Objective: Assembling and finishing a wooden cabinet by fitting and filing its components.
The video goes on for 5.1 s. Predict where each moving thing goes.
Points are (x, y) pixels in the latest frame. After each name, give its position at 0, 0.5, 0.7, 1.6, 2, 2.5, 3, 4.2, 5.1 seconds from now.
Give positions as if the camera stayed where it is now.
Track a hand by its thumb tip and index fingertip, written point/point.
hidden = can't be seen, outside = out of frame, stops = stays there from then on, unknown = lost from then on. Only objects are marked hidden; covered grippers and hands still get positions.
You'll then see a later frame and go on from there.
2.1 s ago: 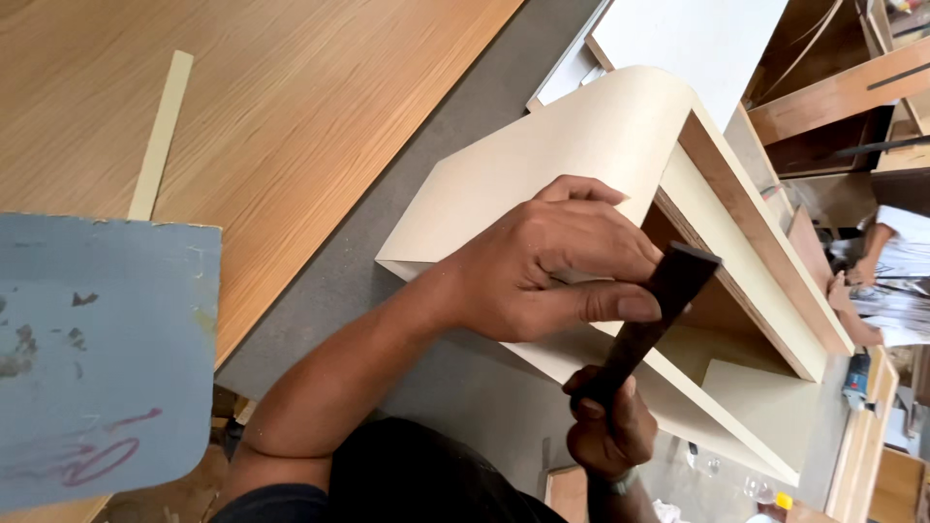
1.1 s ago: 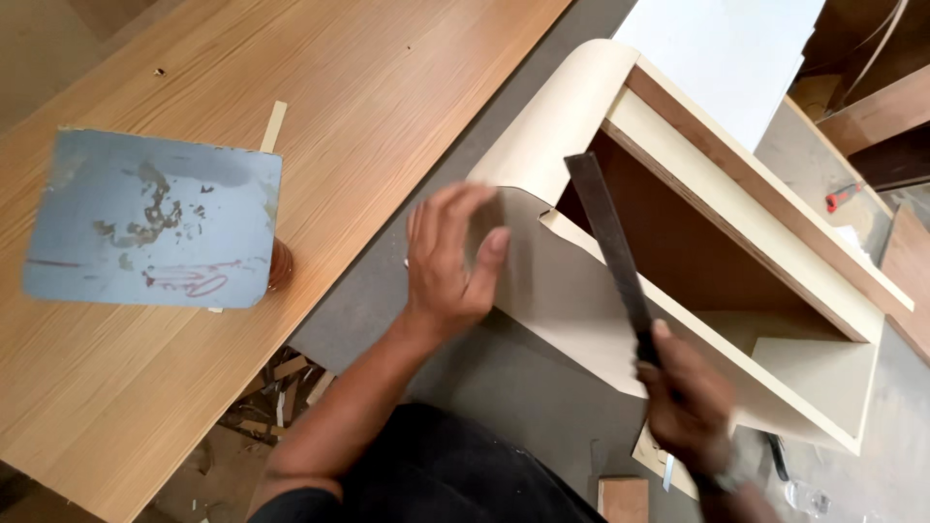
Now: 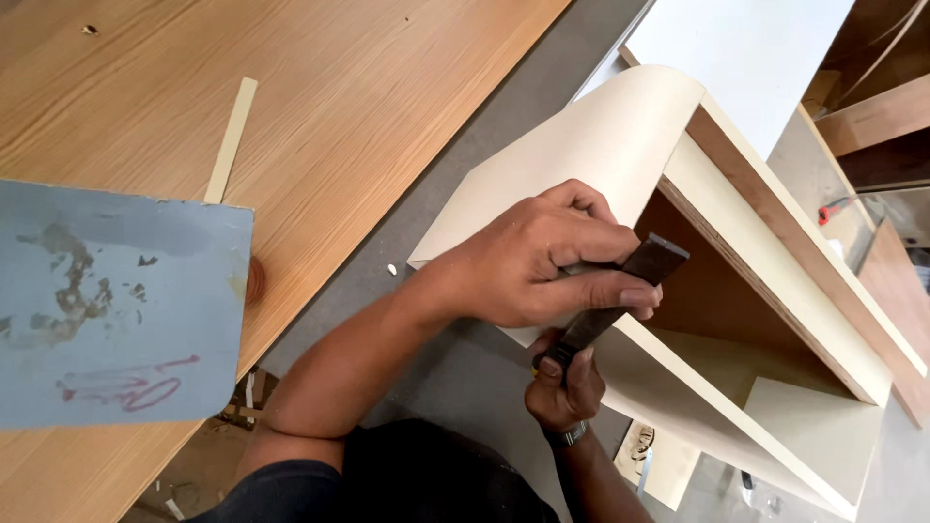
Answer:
flat metal file with black and yellow handle: (589, 323) (602, 326) (601, 328) (565, 337) (683, 379) (736, 396) (753, 334) (618, 262) (669, 311)
left hand: (645, 296)/(642, 300) (628, 295)/(651, 291) (622, 293)/(629, 296) (520, 272)/(531, 241) (555, 332)/(556, 295) (557, 368)/(577, 377) (628, 380)/(532, 289) (616, 359)/(523, 268) (598, 355)/(525, 267)
right hand: (552, 364)/(585, 358) (575, 369)/(599, 366) (583, 372)/(607, 367) (602, 385)/(612, 365) (771, 433)/(728, 400) (872, 421)/(809, 376) (815, 290)/(819, 336) (677, 291)/(705, 317) (691, 290)/(703, 300)

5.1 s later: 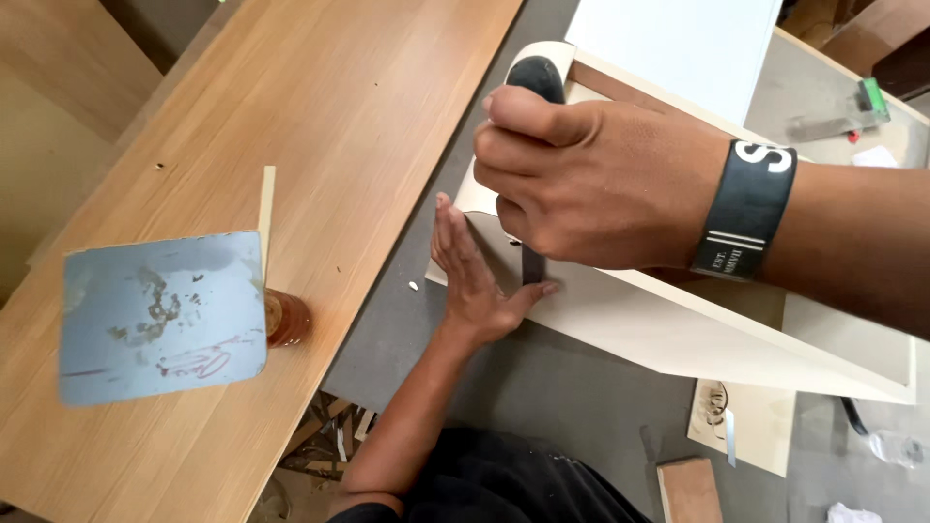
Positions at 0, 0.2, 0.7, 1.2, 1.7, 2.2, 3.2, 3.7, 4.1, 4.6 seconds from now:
flat metal file with black and yellow handle: (533, 196) (532, 175) (542, 187) (513, 163) (510, 164) (453, 196) (583, 317) (531, 257) (530, 262) (533, 265)
left hand: (558, 282)/(456, 215) (561, 275)/(447, 209) (556, 278)/(455, 206) (561, 278)/(448, 204) (557, 274)/(451, 207) (509, 262)/(453, 210) (498, 215)/(505, 185) (579, 220)/(577, 184) (571, 228)/(565, 220) (570, 235)/(567, 222)
right hand: (541, 174)/(555, 180) (513, 168)/(562, 166) (552, 182)/(575, 172) (492, 174)/(550, 166) (497, 160)/(529, 148) (442, 209)/(465, 190) (586, 354)/(584, 337) (509, 302)/(513, 279) (503, 299)/(532, 278) (511, 281)/(541, 269)

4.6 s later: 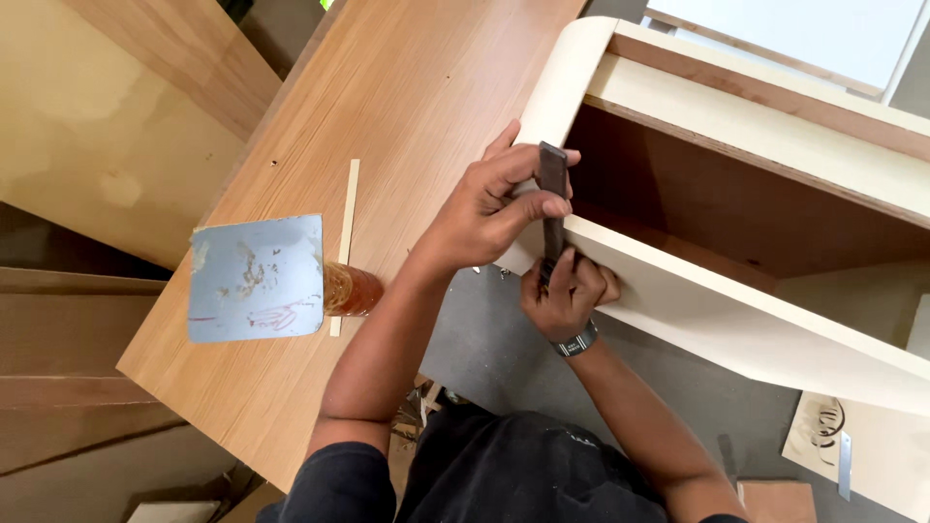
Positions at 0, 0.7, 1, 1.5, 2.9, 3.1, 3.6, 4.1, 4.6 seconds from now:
flat metal file with black and yellow handle: (552, 240) (556, 233) (552, 230) (549, 255) (565, 195) (547, 180) (553, 197) (589, 198) (572, 218)
left hand: (569, 207)/(572, 194) (584, 197)/(586, 167) (570, 195)/(574, 175) (577, 219)/(578, 181) (554, 244)/(487, 165) (546, 236)/(490, 164) (523, 235)/(489, 166) (512, 216)/(483, 175) (496, 218)/(483, 178)
right hand: (546, 258)/(569, 246) (543, 253)/(570, 239) (549, 258)/(569, 247) (539, 278)/(563, 265) (607, 210)/(540, 179) (575, 200)/(528, 165) (572, 215)/(519, 188) (581, 202)/(557, 185) (587, 215)/(540, 201)

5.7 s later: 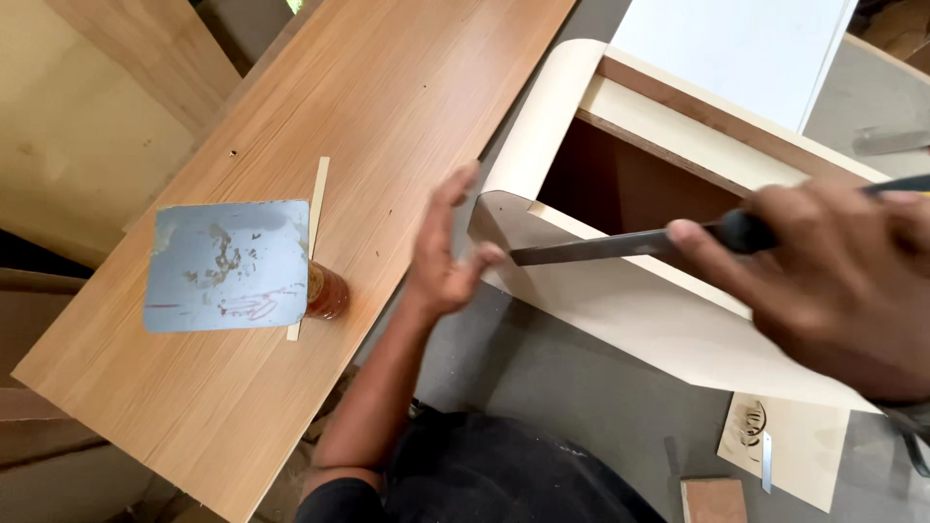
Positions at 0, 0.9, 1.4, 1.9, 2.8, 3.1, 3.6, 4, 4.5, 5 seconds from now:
flat metal file with black and yellow handle: (683, 240) (593, 207) (815, 190) outside outside outside outside outside outside outside
cream wooden cabinet with rounded corner: (690, 240) (690, 240) (690, 240) (690, 240) (690, 240) (690, 240) (715, 249) (727, 291) (721, 340) (709, 347)
left hand: (483, 233)/(474, 179) (475, 208)/(487, 173) (532, 220)/(479, 145) (543, 156)/(525, 174) (905, 379)/(917, 310) (841, 362)/outside (696, 280)/(662, 271) (729, 347)/(685, 325) (812, 437)/(752, 410) (920, 250)/outside
right hand: (734, 253)/(729, 252) (598, 207)/(562, 186) (814, 214)/(893, 294) outside outside outside outside outside outside outside

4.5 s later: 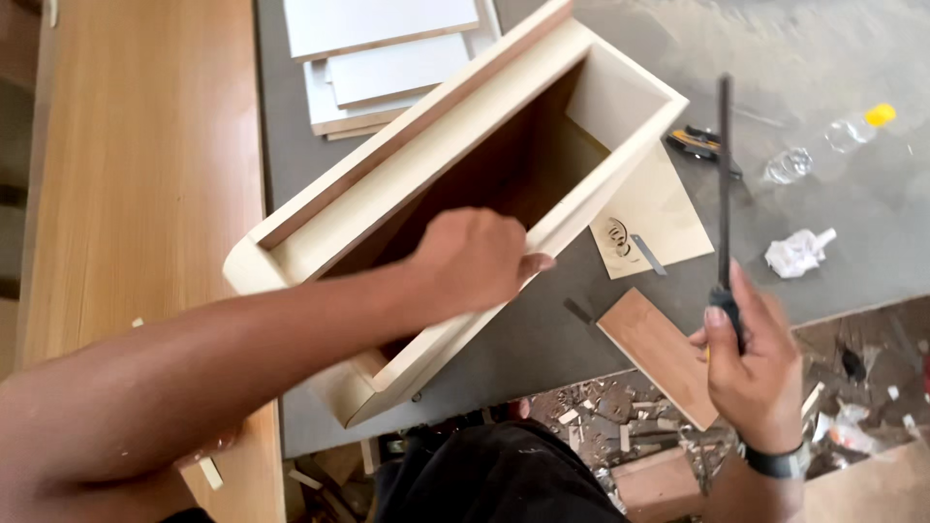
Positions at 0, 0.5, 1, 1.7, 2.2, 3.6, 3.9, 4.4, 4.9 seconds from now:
flat metal file with black and yellow handle: (724, 254) (627, 144) (633, 130) (641, 126) (662, 115) (816, 119) (775, 140) (638, 127) (646, 119)
cream wooden cabinet with rounded corner: (458, 225) (470, 233) (479, 206) stops
left hand: (536, 246)/(498, 259) (528, 58)/(580, 20) (570, 92)/(581, 32) (561, 80)/(591, 25) (606, 43)/(613, 16) (667, 106)/(644, 62) (662, 115)/(657, 88) (567, 62)/(594, 28) (583, 52)/(594, 18)
right hand: (719, 313)/(740, 262) (632, 199)/(631, 161) (643, 191)/(637, 148) (653, 185)/(642, 145) (673, 176)/(664, 133) (811, 176)/(806, 137) (777, 198)/(785, 157) (639, 175)/(635, 149) (649, 175)/(644, 137)

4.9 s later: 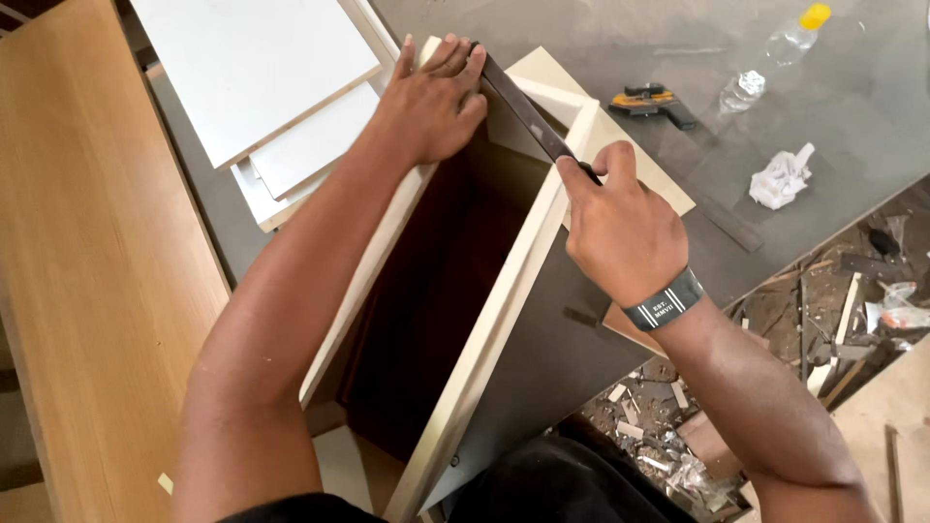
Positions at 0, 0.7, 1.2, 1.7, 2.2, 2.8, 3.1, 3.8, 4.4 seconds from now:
flat metal file with black and yellow handle: (561, 151) (566, 164) (585, 168) (609, 141) (668, 107) (707, 83) (644, 51) (581, 65) (570, 44)
left hand: (474, 98)/(475, 54) (474, 105)/(482, 68) (503, 109)/(506, 63) (536, 95)/(528, 49) (590, 97)/(568, 31) (551, 129)/(498, 88) (481, 133)/(458, 83) (489, 145)/(454, 52) (478, 100)/(474, 61)
right hand: (585, 206)/(566, 169) (605, 219)/(576, 182) (625, 212)/(599, 176) (623, 190)/(617, 160) (691, 169)/(678, 143) (727, 127)/(726, 106) (692, 70)/(674, 46) (600, 46)/(586, 51) (595, 22)/(580, 24)

